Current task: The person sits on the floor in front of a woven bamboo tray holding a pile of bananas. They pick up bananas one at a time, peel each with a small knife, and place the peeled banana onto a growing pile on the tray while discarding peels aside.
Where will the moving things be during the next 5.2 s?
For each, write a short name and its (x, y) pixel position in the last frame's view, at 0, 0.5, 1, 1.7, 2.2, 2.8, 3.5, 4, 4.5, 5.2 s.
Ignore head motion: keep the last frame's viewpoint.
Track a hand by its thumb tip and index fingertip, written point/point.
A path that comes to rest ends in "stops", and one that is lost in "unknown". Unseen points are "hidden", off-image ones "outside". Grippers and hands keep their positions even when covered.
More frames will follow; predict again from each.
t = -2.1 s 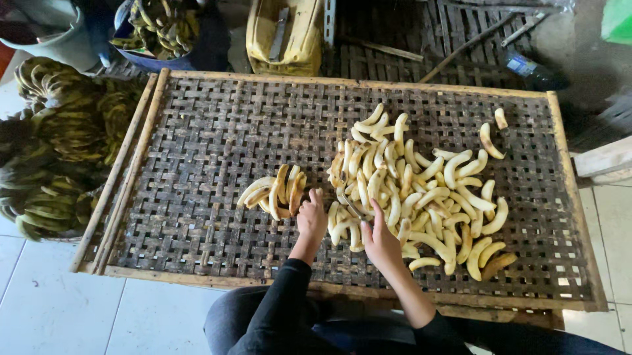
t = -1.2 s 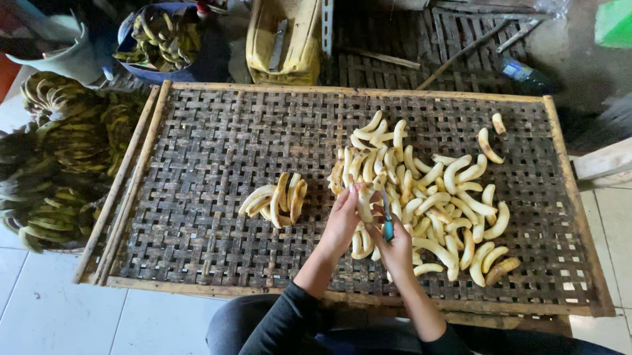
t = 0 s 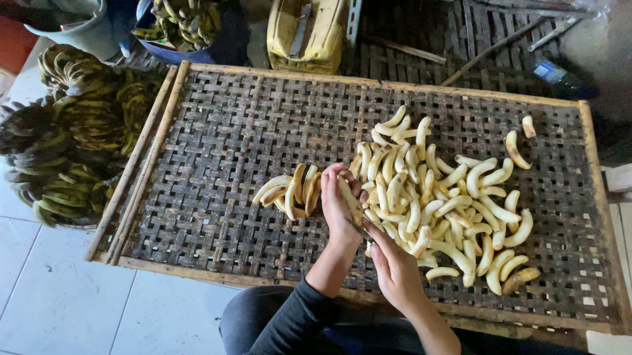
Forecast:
small knife with teal handle: (364, 235) (366, 224) (364, 218) (362, 213) (365, 221) (366, 212) (354, 209) hidden hidden (361, 191)
peeled banana: (350, 200) (350, 203) (354, 208) (298, 186) (314, 185) hidden hidden hidden hidden hidden
peeled banana: hidden hidden hidden hidden hidden (335, 188) (331, 190) (338, 200) (341, 202) (311, 193)
left hand: (332, 173)/(339, 172) (333, 175)/(343, 180) (346, 189)/(356, 185) (282, 164)/(286, 160) (304, 172)/(306, 167) (308, 160)/(320, 162) (304, 164)/(319, 169) (316, 169)/(330, 176) (325, 180)/(334, 184) (298, 166)/(311, 168)
right hand: (373, 248)/(370, 223) (370, 232)/(366, 207) (366, 211)/(359, 189) (356, 221)/(362, 214) (366, 228)/(367, 216) (365, 226)/(362, 207) (359, 224)/(357, 204) (351, 214)/(347, 192) (346, 204)/(341, 183) (360, 192)/(371, 182)

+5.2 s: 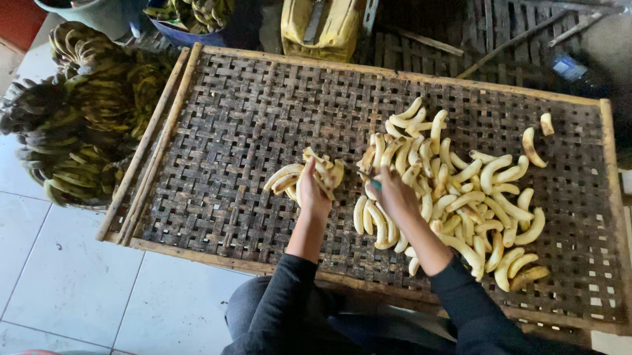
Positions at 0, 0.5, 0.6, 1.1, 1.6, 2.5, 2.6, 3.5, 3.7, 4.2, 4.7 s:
small knife with teal handle: (372, 182) (369, 215) (382, 208) (392, 211) (369, 222) (362, 209) (360, 207) (353, 176) (360, 162) (383, 229) (401, 216)
peeled banana: hidden hidden (373, 193) (356, 182) (343, 180) (347, 184) (349, 185) (350, 191) (348, 177) (326, 175) (324, 168)
left hand: (310, 155)/(323, 158) (315, 159)/(314, 153) (330, 168)/(329, 162) (339, 156)/(358, 144) (322, 158)/(338, 152) (326, 160)/(341, 160) (329, 160)/(344, 159) (340, 171)/(354, 162) (335, 169)/(350, 163) (309, 161)/(311, 157) (355, 185)/(356, 185)
right hand: (372, 184)/(382, 174) (378, 222)/(385, 218) (379, 219)/(388, 221) (376, 211)/(379, 192) (376, 225)/(364, 206) (369, 217)/(368, 195) (367, 214)/(366, 191) (358, 184)/(363, 159) (362, 167)/(370, 140) (385, 234)/(395, 219) (387, 232)/(396, 215)

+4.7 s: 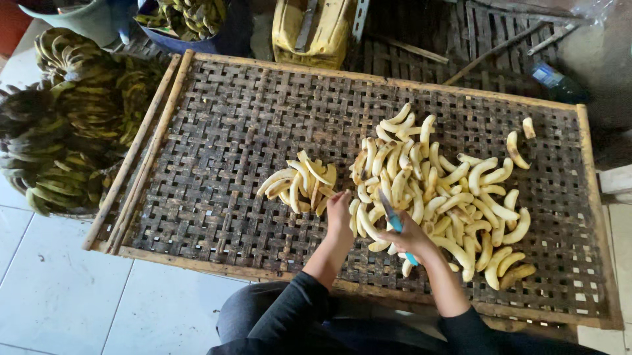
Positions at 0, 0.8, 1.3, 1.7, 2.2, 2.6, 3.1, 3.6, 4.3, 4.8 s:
small knife with teal handle: (393, 219) (390, 229) (410, 197) (392, 214) (362, 223) (360, 221) hidden hidden (365, 212) (364, 228)
peeled banana: (367, 224) (403, 212) (389, 195) (360, 183) (344, 186) (346, 188) (353, 199) (353, 204) (310, 190) (301, 192)
left hand: (348, 189)/(348, 189) (386, 195)/(396, 193) (390, 193)/(395, 178) (340, 170)/(343, 156) (322, 163)/(338, 158) (325, 165)/(338, 166) (340, 173)/(353, 175) (350, 188)/(361, 177) (298, 174)/(294, 168) (352, 204)/(345, 204)
right hand: (379, 234)/(388, 218) (378, 223)/(383, 214) (390, 206)/(389, 213) (382, 221)/(385, 201) (370, 235)/(367, 209) (367, 231)/(364, 208) (364, 215)/(361, 190) (364, 201)/(360, 181) (355, 214)/(370, 201) (357, 233)/(369, 217)

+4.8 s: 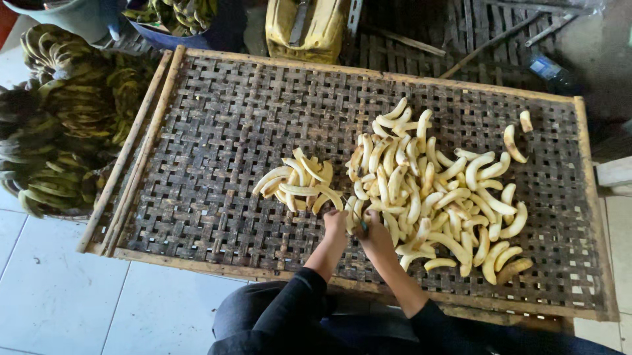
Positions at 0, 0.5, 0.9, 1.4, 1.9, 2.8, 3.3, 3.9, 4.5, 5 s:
small knife with teal handle: (361, 225) (372, 223) (400, 217) (351, 235) (352, 228) (357, 179) (358, 161) (367, 258) (304, 329) (276, 306)
peeled banana: (351, 212) (352, 206) (369, 189) (333, 199) (338, 200) (353, 205) (336, 199) (326, 173) hidden hidden
left hand: (349, 201)/(342, 201) (355, 210)/(345, 207) (365, 187)/(344, 165) (303, 173)/(314, 170) (313, 173)/(325, 172) (346, 182)/(352, 177) (323, 176)/(340, 168) (334, 170)/(317, 162) (356, 180)/(347, 169) (361, 182)/(355, 171)
right hand: (355, 230)/(367, 213) (365, 231)/(377, 215) (410, 211)/(387, 219) (364, 248)/(359, 219) (363, 239)/(358, 212) (363, 205)/(356, 183) (364, 167)/(366, 140) (396, 275)/(375, 233) (343, 326)/(330, 273) (314, 316)/(307, 260)

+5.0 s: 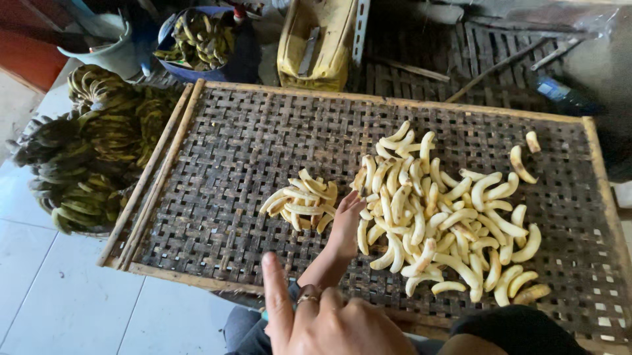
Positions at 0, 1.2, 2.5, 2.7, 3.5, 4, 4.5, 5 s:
small knife with teal handle: (265, 314) (322, 169) (390, 170) (374, 190) (408, 201) (472, 137) (356, 233) (353, 225)
peeled banana: hidden hidden (353, 180) (344, 178) (346, 172) (353, 187) (331, 193) (333, 195)
left hand: (365, 202)/(359, 191) (346, 187)/(347, 180) (343, 172)/(362, 173) (332, 176)/(351, 173) (345, 169)/(354, 159) (350, 180)/(347, 160) (303, 170)/(315, 164) (307, 169)/(319, 167)
right hand: (302, 326)/(296, 269) (332, 179)/(345, 191) (365, 187)/(375, 175) (357, 210)/(363, 201) (391, 210)/(390, 215) (459, 135)/(455, 134) (366, 242)/(362, 216) (361, 236)/(356, 214)

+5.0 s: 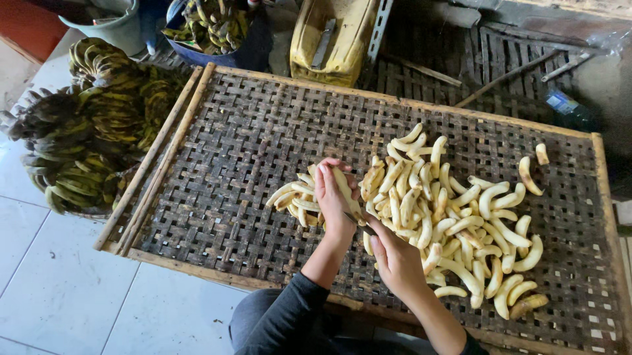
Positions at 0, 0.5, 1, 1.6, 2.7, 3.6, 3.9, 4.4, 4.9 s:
small knife with teal handle: (365, 226) hidden hidden (372, 228) (382, 215) (362, 231) (358, 228) (363, 213) (368, 199)
peeled banana: (347, 194) (354, 200) (361, 206) (316, 197) hidden hidden hidden hidden hidden
peeled banana: hidden hidden hidden hidden (361, 205) (341, 202) (346, 209) (355, 216) (357, 214)
left hand: (323, 166)/(335, 164) (335, 172)/(347, 172) (351, 182)/(362, 180) (311, 183)/(307, 176) (341, 181)/(359, 175) (318, 178)/(333, 179) (325, 179)/(336, 184) (340, 189)/(351, 192) (336, 185)/(359, 180)
right hand: (373, 237)/(370, 216) (370, 220)/(366, 196) (374, 206)/(371, 186) (361, 230)/(376, 222) (369, 217)/(369, 226) (364, 242)/(363, 221) (362, 237)/(362, 213) (362, 222)/(362, 201) (366, 207)/(374, 184)

